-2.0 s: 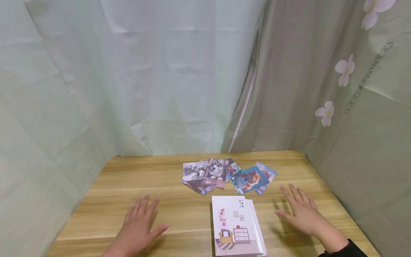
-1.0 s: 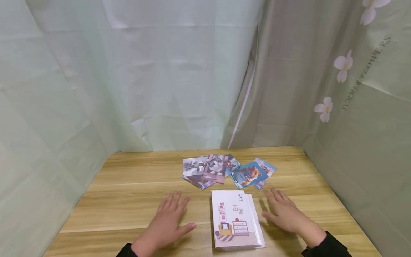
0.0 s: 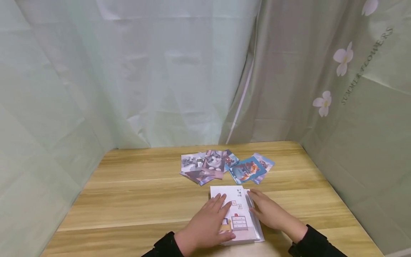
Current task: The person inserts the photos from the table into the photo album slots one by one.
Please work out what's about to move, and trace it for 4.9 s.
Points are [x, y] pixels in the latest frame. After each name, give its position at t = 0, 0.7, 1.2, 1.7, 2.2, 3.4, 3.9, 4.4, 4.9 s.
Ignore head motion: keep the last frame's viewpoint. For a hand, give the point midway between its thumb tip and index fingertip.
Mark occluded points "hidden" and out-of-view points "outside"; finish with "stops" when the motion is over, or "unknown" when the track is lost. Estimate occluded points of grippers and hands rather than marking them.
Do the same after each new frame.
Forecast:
white photo album: [236, 214] [236, 213] [236, 214] [236, 212] [236, 211] [223, 213] [219, 213] [216, 215] [216, 216]
left hand: [226, 219] [230, 229] [229, 228] [230, 224] [231, 214] [184, 212] [175, 202] [170, 210] [171, 214]

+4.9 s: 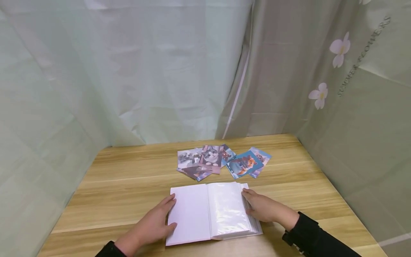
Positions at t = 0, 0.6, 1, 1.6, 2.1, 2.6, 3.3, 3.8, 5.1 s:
left hand: [169, 212] [171, 219] [172, 221] [197, 224] [208, 223] [213, 224] stops
right hand: [237, 203] [237, 204] [236, 204] [235, 204] [235, 204] [235, 204] [240, 176] [244, 157] [247, 162]

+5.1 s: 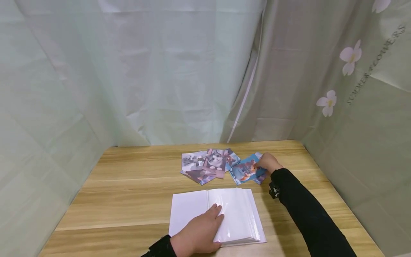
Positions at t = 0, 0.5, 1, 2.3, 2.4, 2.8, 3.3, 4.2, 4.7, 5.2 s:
blue photo of an orange animal: [248, 168] [252, 166] [251, 158] [229, 165] [229, 165] [230, 167] [229, 170] [227, 170] [226, 173] [225, 173]
right hand: [251, 167] [259, 158] [257, 148] [234, 154] [234, 155] [234, 156] [232, 157] [227, 155] [224, 158] [222, 157]

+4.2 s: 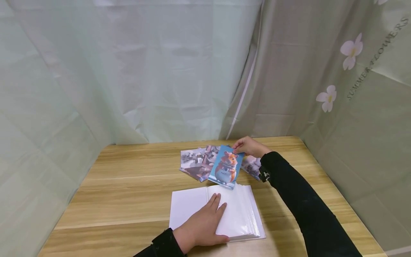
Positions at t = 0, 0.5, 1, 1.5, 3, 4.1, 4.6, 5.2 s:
blue photo of an orange animal: [226, 167] [225, 170] [224, 170] [224, 170] [223, 183] [224, 195] [224, 199] [224, 203]
right hand: [226, 152] [224, 155] [222, 154] [220, 154] [215, 167] [213, 178] [213, 181] [213, 184]

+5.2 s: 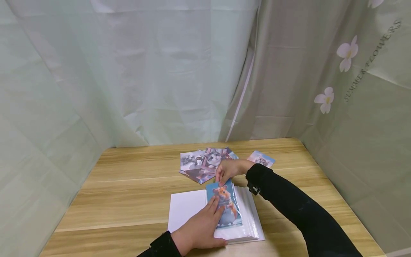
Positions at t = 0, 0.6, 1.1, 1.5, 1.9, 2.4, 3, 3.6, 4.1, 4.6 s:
right hand: [212, 186] [212, 189] [211, 189] [212, 191] [212, 191] [214, 189] [216, 184] [230, 168] [240, 167] [246, 167]

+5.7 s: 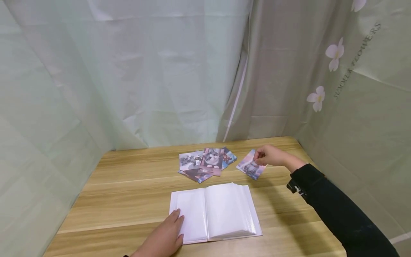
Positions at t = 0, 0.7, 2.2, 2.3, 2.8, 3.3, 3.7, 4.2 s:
pink and blue photo of a gray cat: [253, 165] [253, 165] [252, 164] [252, 164] [252, 163] [252, 161] [253, 154] [240, 145]
left hand: [175, 229] [175, 229] [175, 230] [175, 230] [176, 230] [175, 227] [181, 222] [190, 222]
right hand: [249, 163] [255, 146] [254, 160] [254, 160] [255, 159] [258, 152] [260, 143] [251, 135]

